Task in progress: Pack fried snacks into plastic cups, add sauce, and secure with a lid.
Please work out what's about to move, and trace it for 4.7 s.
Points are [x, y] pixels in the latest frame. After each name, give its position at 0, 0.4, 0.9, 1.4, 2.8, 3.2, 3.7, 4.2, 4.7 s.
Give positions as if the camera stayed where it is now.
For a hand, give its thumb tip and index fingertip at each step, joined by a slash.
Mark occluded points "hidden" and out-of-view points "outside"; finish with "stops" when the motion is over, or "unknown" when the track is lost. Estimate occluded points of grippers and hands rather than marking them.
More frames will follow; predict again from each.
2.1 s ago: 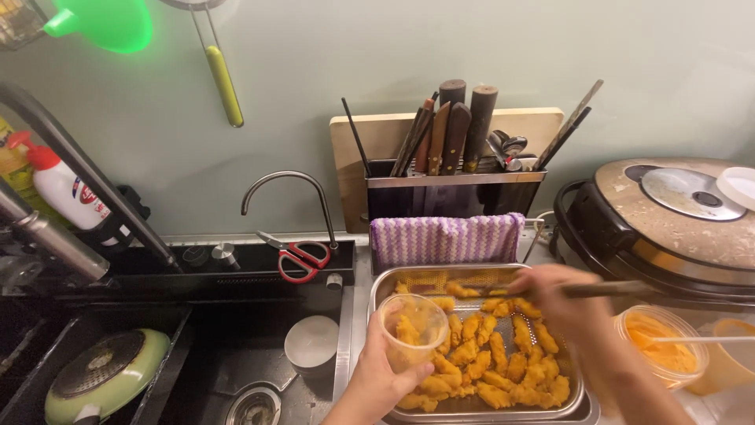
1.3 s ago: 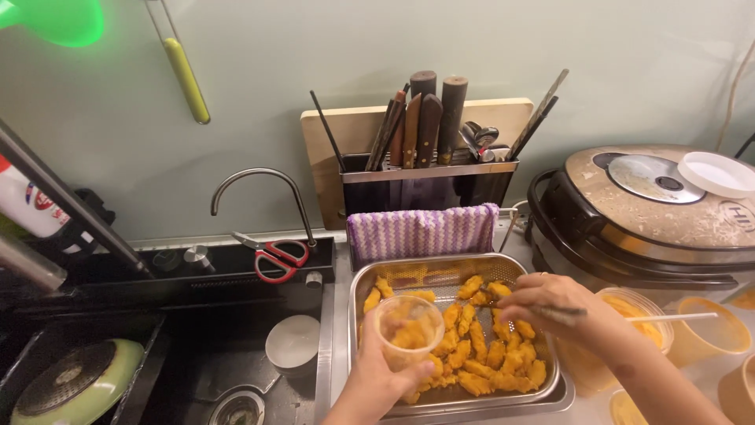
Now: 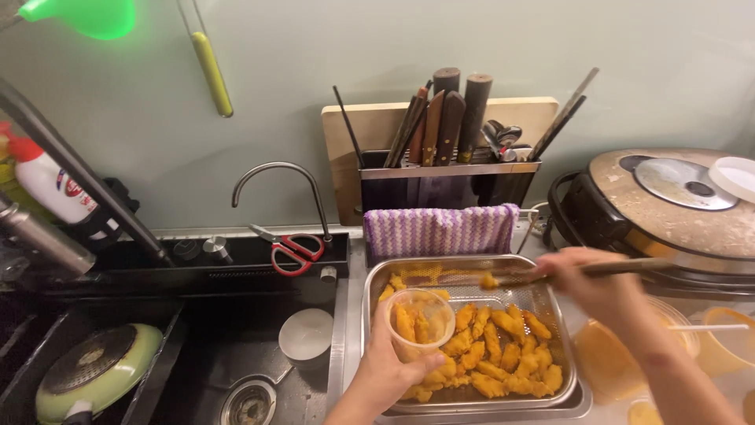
clear plastic cup: [419, 326] [421, 317] [399, 321] [412, 327] [512, 346] [583, 357] [600, 360] stops
long dark chopsticks: [578, 272] [598, 277] [570, 312] [556, 312] hidden [499, 336] stops
white plastic spoon: [705, 327] [705, 327] [705, 327] [705, 327] [705, 327] [742, 332] [703, 328] [712, 328] [685, 333]
small golden fried snack piece: [487, 281] [427, 294] hidden hidden hidden hidden hidden hidden hidden
left hand: [442, 358]/[408, 293] [453, 351]/[412, 286] [427, 345]/[389, 294] [434, 354]/[394, 296] [545, 369]/[496, 305] [621, 382]/[563, 322] [635, 394]/[579, 325] [636, 399]/[581, 329] [638, 403]/[582, 330]
right hand: [548, 262]/[542, 268] [615, 249]/[581, 264] [536, 300]/[536, 305] [536, 290]/[527, 305] [695, 325]/[723, 307] [698, 332]/[687, 325] [706, 326]/[685, 320] [736, 332]/[705, 325] [722, 328]/[692, 326]

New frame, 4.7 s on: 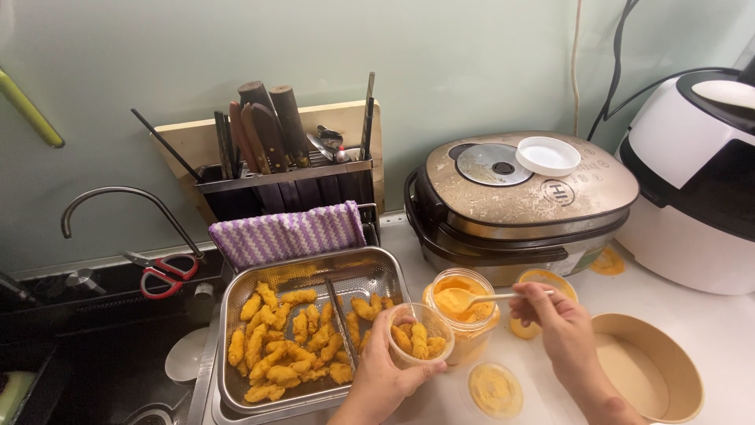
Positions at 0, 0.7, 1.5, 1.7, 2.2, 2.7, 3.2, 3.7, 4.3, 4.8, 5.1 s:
clear plastic cup: [419, 340] [416, 334] [411, 336] [414, 335] [422, 329] [424, 330] [442, 366] [455, 404] [449, 400] [444, 399] [444, 395]
white plastic spoon: [488, 299] [467, 317] [479, 296] [489, 285] [473, 299] [473, 300] [481, 296] [484, 303] stops
clear plastic cup lid: [495, 388] [495, 388] [495, 388] [495, 388] [495, 388] [495, 388] [495, 388] [495, 388] [455, 389] [447, 395] [447, 392]
left hand: [443, 368]/[411, 310] [438, 357]/[408, 305] [432, 357]/[403, 305] [436, 355]/[406, 304] [444, 348]/[411, 296] [447, 351]/[416, 298] [464, 405]/[439, 335] outside/[436, 361] outside/[427, 368] [428, 390]/[433, 373] [425, 380]/[430, 367]
right hand: [534, 289]/[517, 290] [527, 310]/[508, 310] [515, 285]/[501, 285] [538, 275]/[520, 277] [531, 292]/[511, 288] [531, 297]/[512, 293] [493, 302]/[497, 274] [503, 411]/[513, 401] [460, 368]/[461, 355] [447, 389]/[434, 356] [456, 391]/[439, 346]

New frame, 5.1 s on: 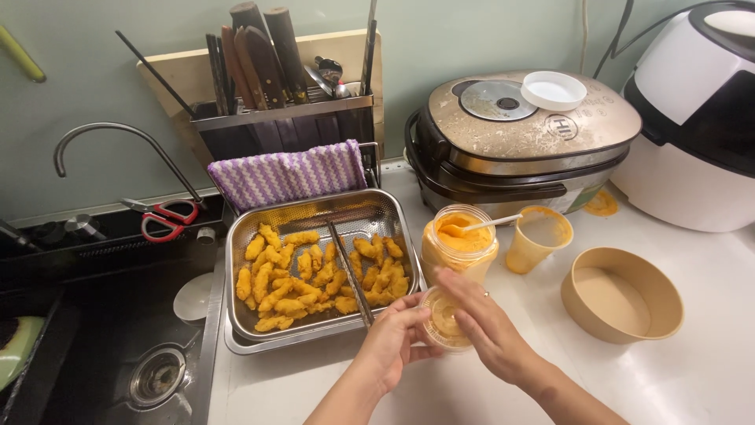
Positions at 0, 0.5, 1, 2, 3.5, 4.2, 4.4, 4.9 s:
clear plastic cup: [444, 322] [451, 329] [449, 329] [415, 251] [411, 247] [408, 252] [398, 271] [393, 275]
clear plastic cup lid: [447, 316] [452, 324] [450, 326] [438, 204] [431, 206] [427, 210] [408, 230] [404, 232]
left hand: [426, 308]/[430, 299] [429, 303]/[434, 301] [427, 304]/[436, 308] [290, 278]/[343, 262] [305, 271]/[345, 262] [310, 269]/[346, 263] [315, 268]/[347, 264] [326, 268]/[353, 266]
right hand: [456, 313]/[440, 275] [468, 294]/[447, 299] [461, 294]/[446, 300] [435, 248]/[425, 225] [440, 237]/[418, 227] [436, 240]/[421, 226] [431, 245]/[414, 233] [431, 251]/[421, 234]

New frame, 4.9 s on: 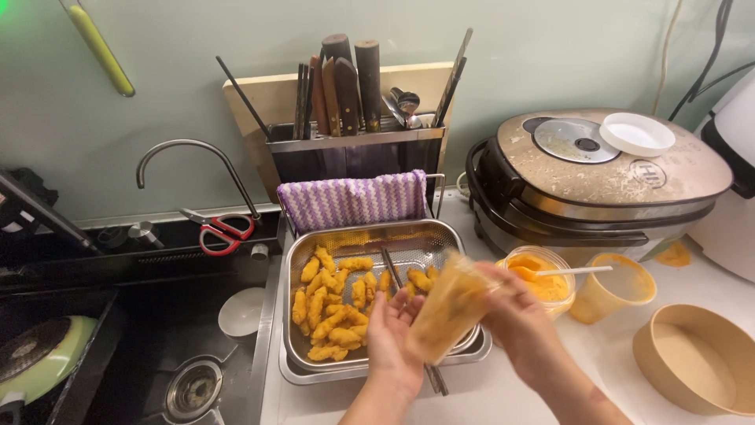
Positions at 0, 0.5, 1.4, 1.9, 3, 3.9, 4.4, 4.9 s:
clear plastic cup: [451, 309] [450, 306] [444, 304] [457, 312] [443, 323] [475, 286] stops
clear plastic cup lid: [473, 269] [473, 269] [463, 269] [484, 271] [467, 281] [507, 249] [507, 253] [512, 258]
left hand: [379, 294]/[407, 294] [380, 295]/[409, 295] [430, 320]/[431, 299] [364, 299]/[415, 294] [359, 304]/[404, 297] [366, 301]/[402, 298] [383, 301]/[409, 301] [388, 300]/[404, 298]
right hand: [495, 289]/[481, 268] [493, 287]/[480, 267] [485, 304]/[478, 260] [494, 301]/[478, 274] [494, 295]/[474, 273] [501, 286]/[486, 264] [500, 288]/[488, 273] [505, 290]/[496, 275]

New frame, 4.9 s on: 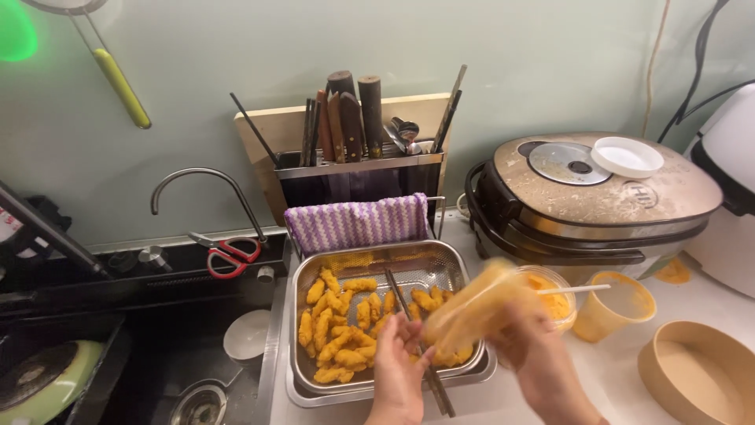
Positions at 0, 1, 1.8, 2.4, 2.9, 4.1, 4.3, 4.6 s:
clear plastic cup: [475, 307] [469, 308] [442, 338] [463, 317] [460, 320] [456, 330] [445, 340] [459, 316]
clear plastic cup lid: [511, 275] [500, 267] [461, 299] [489, 276] [488, 281] [480, 287] [469, 301] [488, 276]
left hand: [391, 318]/[407, 316] [355, 320]/[402, 310] [360, 317]/[404, 309] [370, 314]/[405, 311] [384, 315]/[409, 316] [359, 320]/[410, 310] [360, 316]/[406, 308] [366, 319]/[405, 313]
right hand: [505, 307]/[496, 292] [496, 304]/[475, 281] [488, 308]/[466, 287] [503, 298]/[475, 281] [499, 301]/[476, 281] [495, 315]/[475, 284] [485, 323]/[474, 289] [495, 304]/[472, 279]

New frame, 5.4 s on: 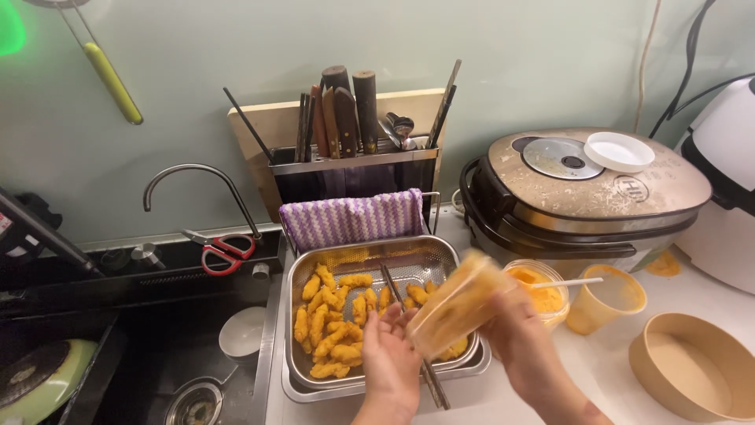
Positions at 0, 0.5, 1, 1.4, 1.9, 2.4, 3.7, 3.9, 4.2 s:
clear plastic cup: [458, 307] [462, 293] [478, 281] [453, 322] [451, 346] [483, 349] [477, 373] [470, 368] [448, 358]
clear plastic cup lid: [488, 266] [497, 255] [511, 250] [480, 289] [473, 306] [506, 310] [499, 359] [496, 356] [504, 381]
left hand: [372, 314]/[400, 309] [380, 311]/[404, 307] [398, 309]/[407, 300] [402, 313]/[452, 356] [363, 321]/[415, 311] [401, 325]/[441, 320] [493, 415]/[472, 378] [483, 415]/[458, 373] [459, 410]/[444, 349]
right hand: [487, 302]/[469, 282] [498, 287]/[473, 273] [504, 279]/[490, 263] [488, 314]/[480, 271] [506, 315]/[480, 292] [538, 320]/[513, 294] [521, 351]/[499, 333] [503, 354]/[487, 328] [522, 340]/[497, 354]

